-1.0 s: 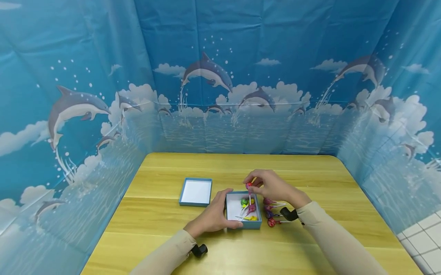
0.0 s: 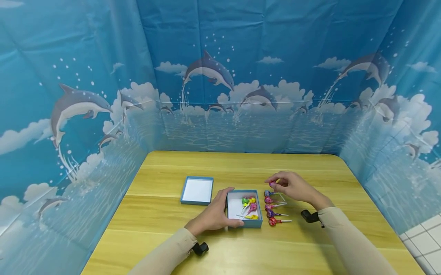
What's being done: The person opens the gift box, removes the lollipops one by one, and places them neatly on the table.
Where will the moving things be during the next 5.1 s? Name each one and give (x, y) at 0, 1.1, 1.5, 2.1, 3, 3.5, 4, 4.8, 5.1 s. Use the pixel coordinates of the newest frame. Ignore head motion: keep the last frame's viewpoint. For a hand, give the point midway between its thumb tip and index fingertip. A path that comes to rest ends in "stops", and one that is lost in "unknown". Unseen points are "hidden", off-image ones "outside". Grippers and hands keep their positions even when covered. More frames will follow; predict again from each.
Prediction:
pinkish-red lollipop: (273, 185) (287, 189) (287, 192) stops
right hand: (275, 184) (291, 190) (292, 193) (290, 194) (288, 193) (278, 192) (265, 194) (249, 203) (244, 205)

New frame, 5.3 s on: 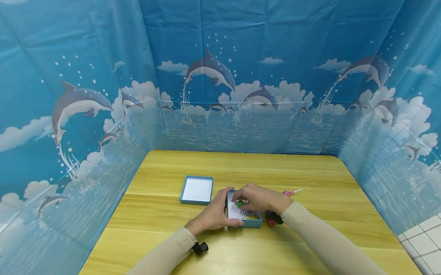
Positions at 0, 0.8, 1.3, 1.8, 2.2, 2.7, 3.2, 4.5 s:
green lollipop: (240, 203) (238, 208) (239, 207) (239, 205) (241, 202) (244, 198) (248, 192) (265, 182)
right hand: (243, 206) (243, 208) (245, 207) (246, 204) (247, 202) (250, 198) (254, 192) (270, 183)

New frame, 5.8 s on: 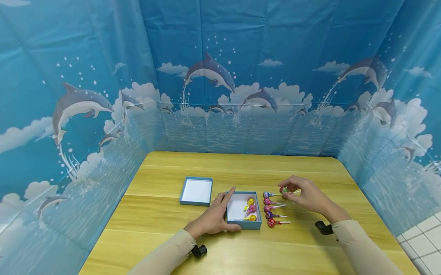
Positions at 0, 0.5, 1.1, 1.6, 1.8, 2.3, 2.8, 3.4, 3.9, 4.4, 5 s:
green lollipop: (285, 190) (291, 196) (292, 200) (289, 201) (289, 201) (288, 201) (288, 202) (289, 201) (289, 201) (289, 201) hidden
right hand: (287, 191) (294, 196) (295, 202) (294, 202) (294, 202) (293, 202) (293, 202) (290, 200) (284, 200) (279, 200) (268, 202)

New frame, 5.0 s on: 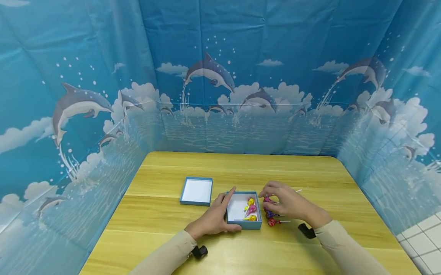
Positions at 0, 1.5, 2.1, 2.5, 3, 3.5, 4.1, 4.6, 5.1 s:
yellow lollipop: (251, 202) (246, 208) (246, 208) (246, 208) (244, 203) (246, 199) (253, 196) (260, 194) (268, 194)
right hand: (268, 201) (251, 214) (249, 211) (249, 203) (252, 198) (257, 194) (267, 193) (275, 192) (285, 192)

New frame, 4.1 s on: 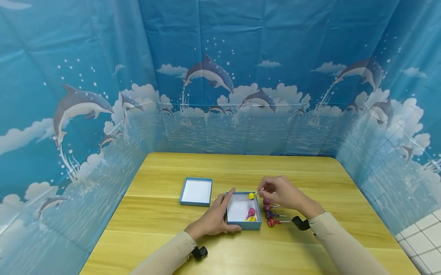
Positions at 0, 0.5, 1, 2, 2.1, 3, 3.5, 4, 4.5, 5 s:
yellow lollipop: (252, 196) (259, 194) (268, 194) (283, 198) (285, 200) (290, 206) stops
right hand: (266, 193) (274, 192) (284, 192) (298, 197) (300, 198) (306, 203) (304, 205) (306, 207) stops

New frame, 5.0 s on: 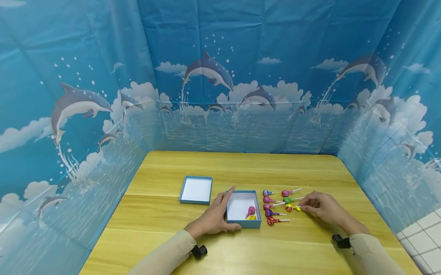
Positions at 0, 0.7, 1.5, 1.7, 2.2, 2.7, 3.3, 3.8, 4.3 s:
yellow lollipop: (253, 218) (253, 218) (253, 218) (253, 218) (253, 218) (253, 218) (244, 212) (246, 216) (246, 216)
right hand: (307, 207) (309, 204) (282, 198) (274, 198) (259, 204) (252, 213) stops

